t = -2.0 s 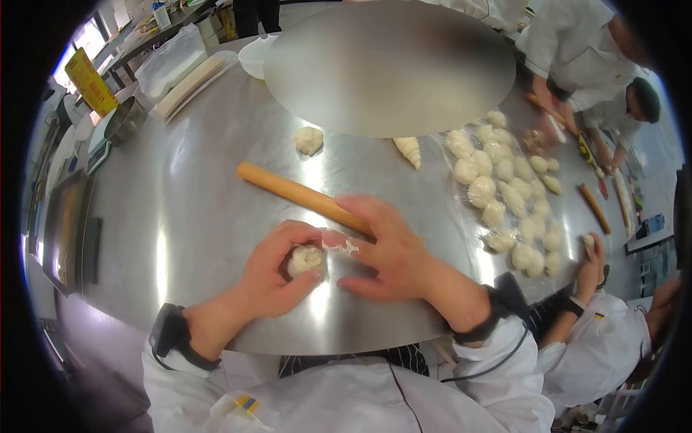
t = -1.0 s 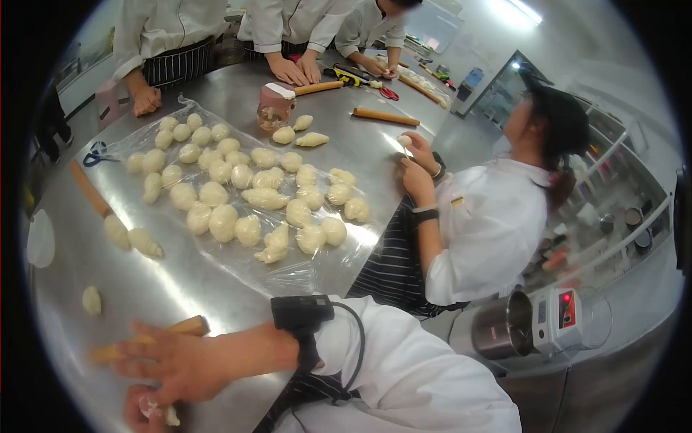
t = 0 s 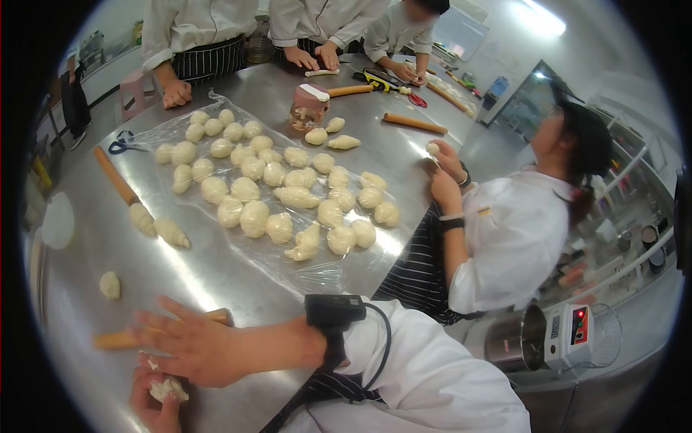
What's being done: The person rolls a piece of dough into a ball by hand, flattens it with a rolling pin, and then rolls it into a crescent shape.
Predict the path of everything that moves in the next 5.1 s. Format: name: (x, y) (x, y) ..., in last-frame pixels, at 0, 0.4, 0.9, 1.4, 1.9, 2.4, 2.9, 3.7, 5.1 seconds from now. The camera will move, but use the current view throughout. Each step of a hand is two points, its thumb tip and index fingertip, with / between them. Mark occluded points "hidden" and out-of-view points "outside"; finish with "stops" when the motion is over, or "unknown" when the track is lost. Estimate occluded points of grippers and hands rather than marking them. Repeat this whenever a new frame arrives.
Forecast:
sticky white dough ball: (168, 390) (170, 387) (166, 377) (163, 388) (162, 383) (170, 396) (151, 399) (165, 400) (175, 348)
left hand: (172, 388)/(163, 375) (190, 412)/(146, 359) (182, 387)/(151, 360) (167, 389)/(158, 378) (168, 390)/(146, 362) (175, 395)/(168, 384) (156, 399)/(135, 373) (177, 407)/(144, 383) (102, 384)/(108, 382)
right hand: (183, 373)/(154, 360) (186, 374)/(147, 351) (188, 369)/(141, 343) (186, 369)/(140, 342) (191, 381)/(135, 353) (216, 419)/(145, 390) (189, 387)/(155, 378) (188, 393)/(187, 390) (153, 327)/(158, 331)

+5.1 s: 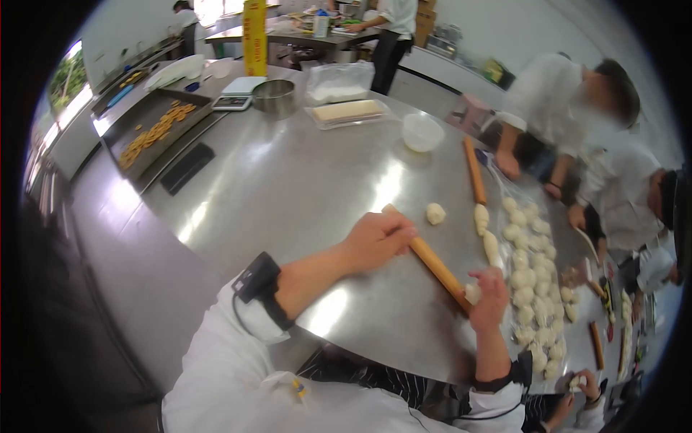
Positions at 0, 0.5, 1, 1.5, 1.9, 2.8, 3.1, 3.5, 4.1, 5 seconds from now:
sticky white dough ball: (474, 292) (480, 291) (492, 284) (492, 283) (490, 284) (485, 285) stops
left hand: (412, 234)/(412, 238) (413, 240)/(423, 236) (411, 250)/(418, 224) (413, 248)/(414, 219) (405, 250)/(412, 221) (405, 239)/(397, 251) (412, 241)/(408, 250) (402, 248)/(382, 261) (409, 242)/(414, 246) (398, 234)/(395, 256)
right hand: (486, 274)/(476, 277) (487, 271)/(479, 279) (482, 272)/(482, 275) (478, 276)/(482, 278) (476, 276)/(480, 277) (476, 282)/(480, 281) (475, 282)/(480, 281) (473, 282)/(477, 279) stops

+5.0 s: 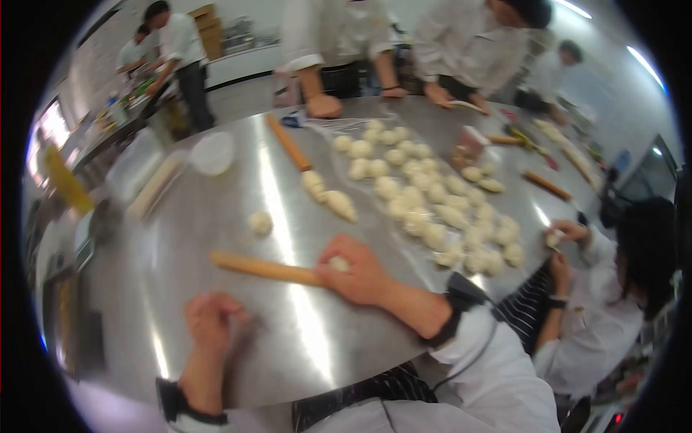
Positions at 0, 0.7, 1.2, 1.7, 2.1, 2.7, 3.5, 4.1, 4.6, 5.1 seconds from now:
left hand: (208, 296)/(229, 310) (225, 297)/(229, 305) (222, 298)/(231, 314) (247, 300)/(243, 304) (241, 292)/(242, 280) (244, 291)/(244, 278) (236, 294)/(235, 284) unknown
right hand: (318, 272)/(325, 265) (324, 272)/(327, 248) (325, 270)/(326, 249) (325, 270)/(327, 248) (325, 271)/(326, 250) (325, 273)/(326, 253) (330, 272)/(329, 258) unknown

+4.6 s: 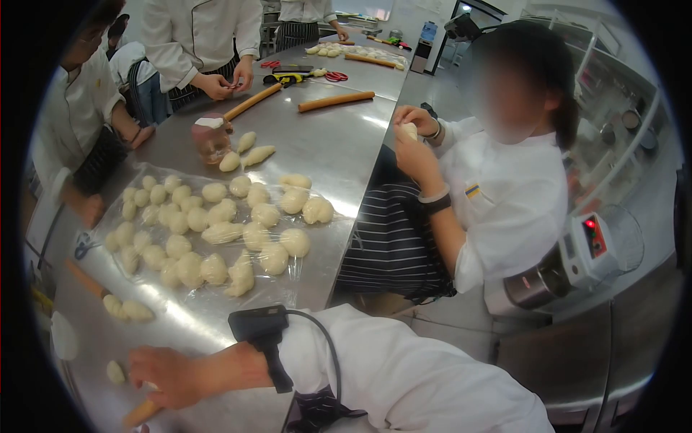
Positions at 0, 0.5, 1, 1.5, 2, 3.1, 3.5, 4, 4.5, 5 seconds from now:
sticky white dough ball: (151, 385) (153, 383) (152, 382) (152, 383) (150, 383) (146, 432) (144, 430) outside outside outside
left hand: outside/(134, 430) outside/(135, 430) outside/(138, 431) outside outside outside outside/(136, 422) outside/(146, 426) stops
right hand: (157, 396)/(145, 385) (155, 396)/(143, 384) (156, 396)/(145, 383) (155, 399)/(143, 384) (157, 401)/(137, 384) outside/(116, 391) outside/(123, 407) outside outside outside/(152, 428)

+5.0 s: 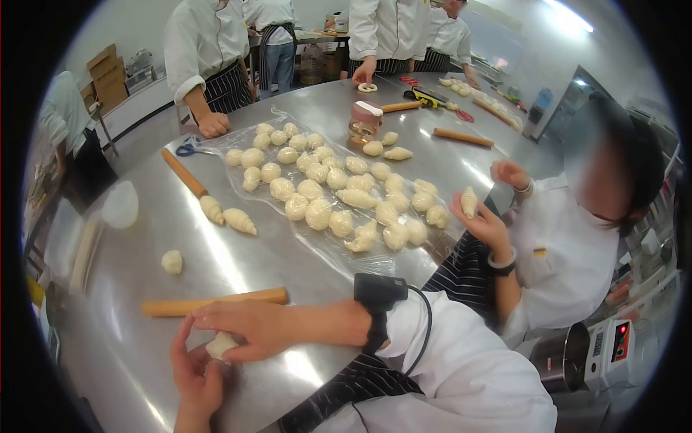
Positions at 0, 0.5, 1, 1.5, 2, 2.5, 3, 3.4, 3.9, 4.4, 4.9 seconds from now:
left hand: (213, 363)/(186, 323) (226, 362)/(207, 328) (230, 363)/(207, 330) (222, 360)/(206, 332) (223, 362)/(206, 336) (222, 362)/(203, 337) (219, 359)/(202, 342) (218, 359)/(203, 345) (212, 357)/(197, 340) (226, 364)/(207, 340) (234, 359)/(214, 333)
right hand: (234, 360)/(201, 325) (241, 360)/(222, 351) (240, 357)/(224, 349) (238, 357)/(220, 351) (236, 357)/(217, 344) (234, 358)/(217, 346) (241, 365)/(221, 348) (245, 374)/(223, 350) (234, 355)/(218, 348) (236, 352)/(221, 349) (244, 369)/(225, 360)

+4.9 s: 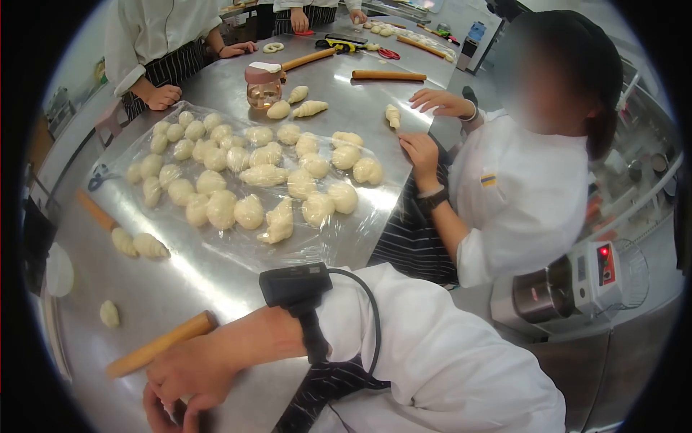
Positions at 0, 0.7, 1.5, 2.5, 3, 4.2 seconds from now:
sticky white dough ball: (180, 400) (186, 402) (192, 410) (187, 410) (191, 413) (187, 418)
left hand: (189, 404)/(162, 384) (200, 408)/(180, 386) (194, 409)/(174, 396) (193, 407)/(173, 393) (179, 408)/(172, 408) (198, 416)/(175, 404)

